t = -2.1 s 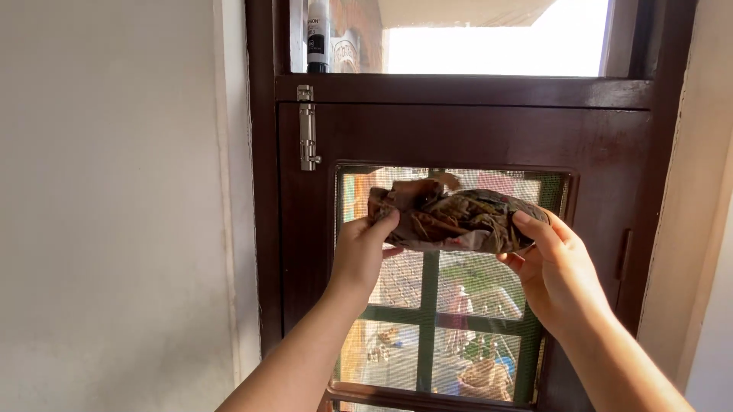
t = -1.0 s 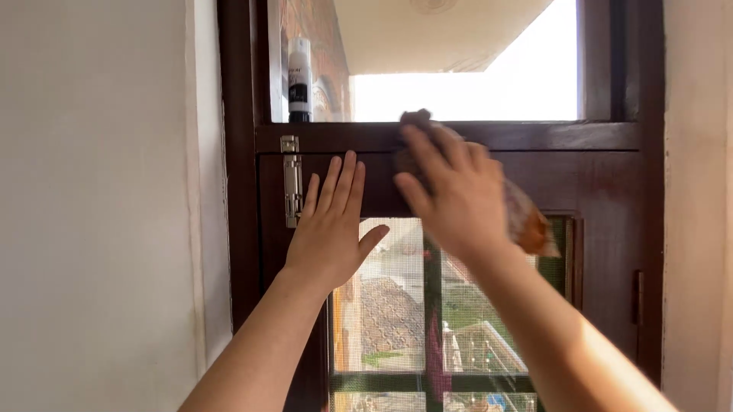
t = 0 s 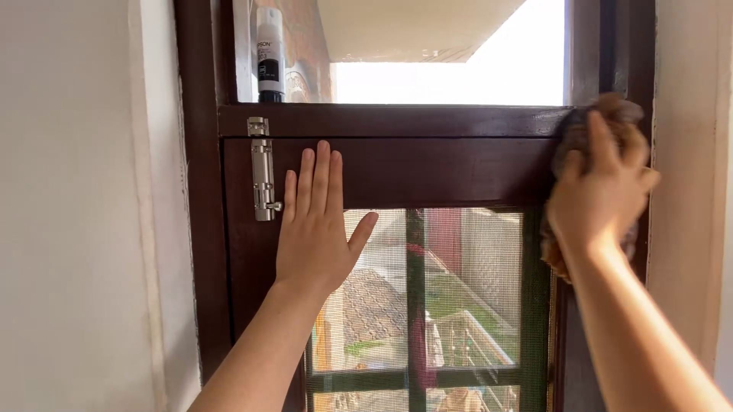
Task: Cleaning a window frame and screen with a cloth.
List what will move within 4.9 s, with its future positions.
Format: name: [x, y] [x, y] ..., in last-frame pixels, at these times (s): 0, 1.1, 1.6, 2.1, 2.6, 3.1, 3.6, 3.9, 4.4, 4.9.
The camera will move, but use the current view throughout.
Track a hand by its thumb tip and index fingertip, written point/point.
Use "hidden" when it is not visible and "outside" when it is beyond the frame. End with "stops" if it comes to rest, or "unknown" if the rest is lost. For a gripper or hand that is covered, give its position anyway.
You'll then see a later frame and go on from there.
brown patterned cloth: [596, 177] [643, 208] [602, 389] [627, 206] [618, 334] [624, 333] [632, 160] [621, 325] [653, 158] [625, 352]
left hand: [375, 212]/[334, 154] [429, 210]/[393, 154] [508, 230]/[480, 163] [504, 238]/[478, 169] [501, 242]/[476, 178] [503, 240]/[479, 170] [505, 237]/[482, 167] [506, 235]/[482, 165] [507, 238]/[483, 166] [497, 248]/[486, 177]
right hand: [572, 159]/[588, 119] [617, 215]/[620, 174] [587, 396]/[587, 370] [597, 205]/[587, 174] [595, 327]/[591, 294] [600, 324]/[594, 291] [606, 162]/[603, 128] [588, 315]/[577, 286] [615, 154]/[610, 118] [606, 354]/[600, 323]

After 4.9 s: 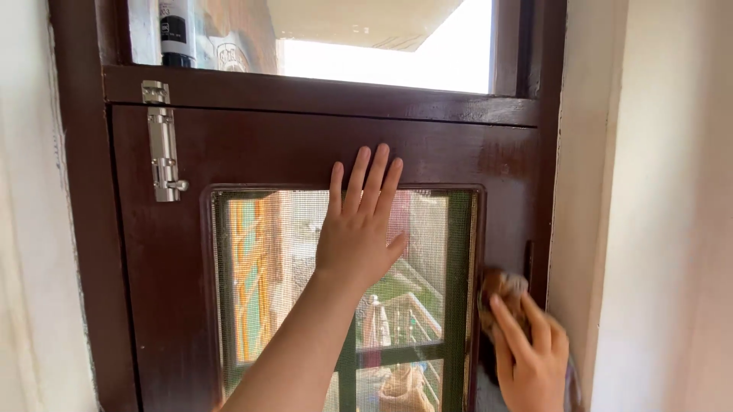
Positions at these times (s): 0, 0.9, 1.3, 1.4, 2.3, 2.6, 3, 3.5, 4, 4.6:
brown patterned cloth: [515, 326] [350, 161] [314, 202] [366, 203] [205, 139] [151, 188] [214, 332] [222, 275] outside [223, 310]
left hand: [407, 234]/[396, 162] [224, 283]/[208, 215] [229, 293]/[205, 222] [225, 294]/[203, 222] [125, 338]/[144, 268] [119, 335]/[136, 289] [127, 344]/[99, 357] [127, 342]/[149, 296] [167, 347]/[189, 322] [127, 368]/[158, 320]
right hand: [501, 329]/[497, 301] [329, 156]/[309, 106] [299, 211]/[232, 178] [342, 208]/[288, 174] [151, 118]/[133, 78] [106, 184]/[61, 143] [167, 355]/[129, 327] [192, 288]/[148, 260] outside [195, 310]/[165, 290]

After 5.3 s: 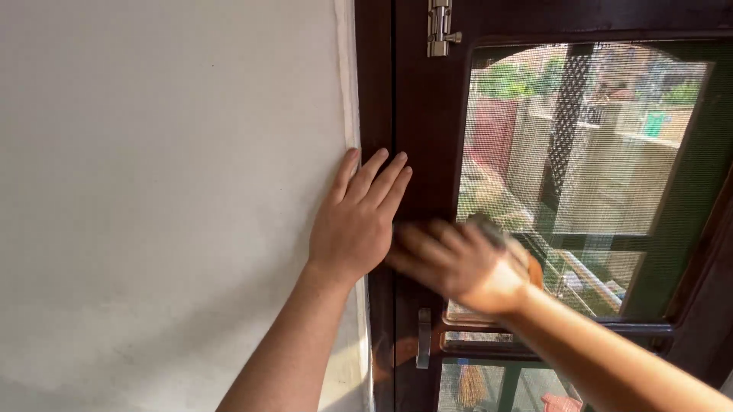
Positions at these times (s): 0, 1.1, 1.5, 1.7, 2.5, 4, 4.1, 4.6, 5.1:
brown patterned cloth: [472, 254] [521, 154] [651, 61] outside [513, 171] [621, 165] [547, 188] [668, 219] [594, 286]
left hand: [390, 200]/[403, 167] [418, 154]/[439, 87] [465, 129]/[469, 59] [464, 129]/[456, 63] [462, 132]/[422, 53] [490, 154]/[457, 82] [496, 154]/[462, 82] [456, 221]/[432, 164] [457, 246]/[432, 191]
right hand: [429, 267]/[394, 248] [466, 158]/[438, 132] [597, 68]/[556, 43] outside [471, 177]/[463, 135] [616, 145]/[621, 108] [529, 177]/[529, 136] [633, 214]/[631, 177] [584, 273]/[604, 242]

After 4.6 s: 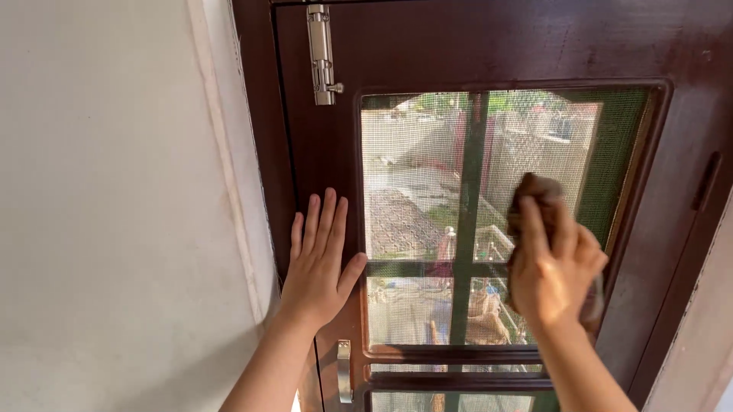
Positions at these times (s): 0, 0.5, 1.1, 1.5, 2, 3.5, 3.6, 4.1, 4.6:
brown patterned cloth: [550, 246] [500, 308] [500, 330] [594, 358] [412, 364] [538, 381] [573, 385] outside outside
left hand: [365, 255]/[342, 202] [372, 277]/[349, 225] [380, 291]/[353, 243] [373, 351]/[367, 309] [360, 360]/[372, 314] [371, 359]/[372, 317] [371, 358]/[371, 316] [372, 368]/[371, 325] [370, 378]/[377, 335]
right hand: [526, 241]/[518, 210] [492, 297]/[505, 267] [484, 347]/[450, 311] [577, 365]/[572, 327] [405, 380]/[390, 339] [523, 387]/[521, 358] [560, 391]/[569, 362] outside/[531, 381] outside/[394, 400]

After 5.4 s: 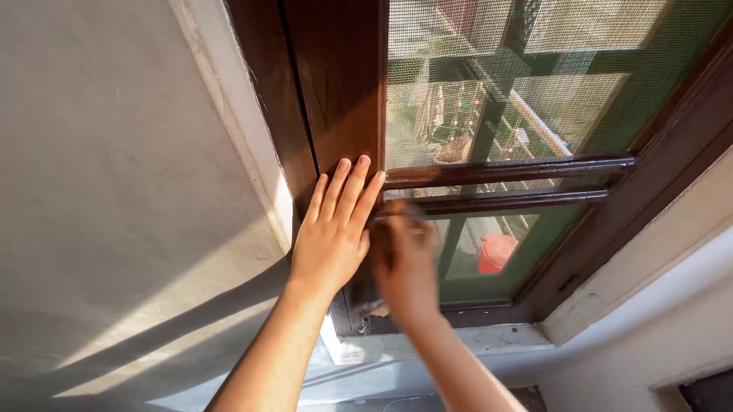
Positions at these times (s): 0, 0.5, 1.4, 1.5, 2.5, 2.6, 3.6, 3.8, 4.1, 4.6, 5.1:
brown patterned cloth: [393, 246] [526, 241] [349, 259] [357, 275] [364, 275] [364, 266] [394, 296] [385, 306] [479, 296] [409, 302] [412, 308]
left hand: [359, 228]/[379, 172] [340, 274]/[320, 218] [289, 284]/[297, 251] [299, 290]/[299, 242] [345, 308]/[354, 272] [348, 303]/[354, 267] [350, 328]/[361, 299] [354, 325]/[366, 294] [360, 317]/[372, 288] [352, 329]/[364, 297] [327, 353]/[309, 320]
right hand: [394, 246]/[412, 214] [518, 236]/[538, 214] [322, 274]/[312, 263] [331, 297]/[327, 287] [357, 295]/[363, 279] [362, 287]/[374, 274] [396, 300]/[398, 282] [394, 311]/[392, 285] [483, 303]/[487, 279] [421, 302]/[433, 296] [414, 305]/[433, 299]

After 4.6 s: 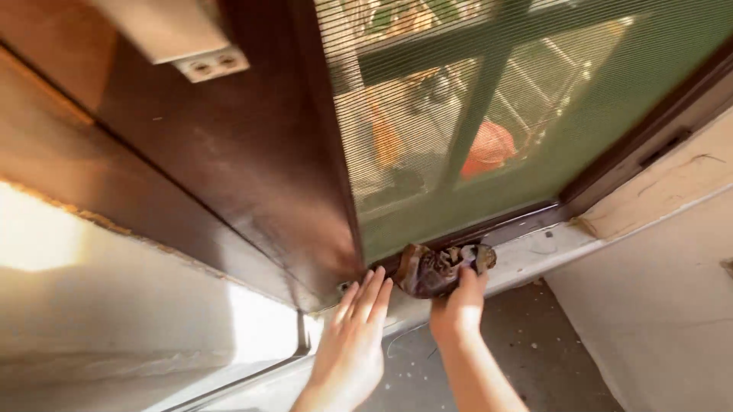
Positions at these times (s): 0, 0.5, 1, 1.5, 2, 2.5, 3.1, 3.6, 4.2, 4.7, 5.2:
brown patterned cloth: [444, 268] [453, 278] [382, 337] [413, 304] [530, 271] [553, 270] outside outside [542, 248] [637, 223] hidden
left hand: [374, 334]/[384, 282] [340, 373]/[305, 325] [356, 396]/[312, 339] [381, 383]/[369, 325] [462, 332]/[482, 289] [552, 283]/[576, 243] [507, 316]/[517, 284] [499, 263]/[504, 253] [542, 251]/[544, 237] unknown
right hand: [463, 267]/[475, 253] [457, 276]/[481, 261] [387, 338]/[423, 322] [417, 304]/[453, 276] [574, 261]/[563, 250] [568, 261]/[563, 245] outside outside [579, 258]/[593, 251] [712, 197]/[702, 184] unknown

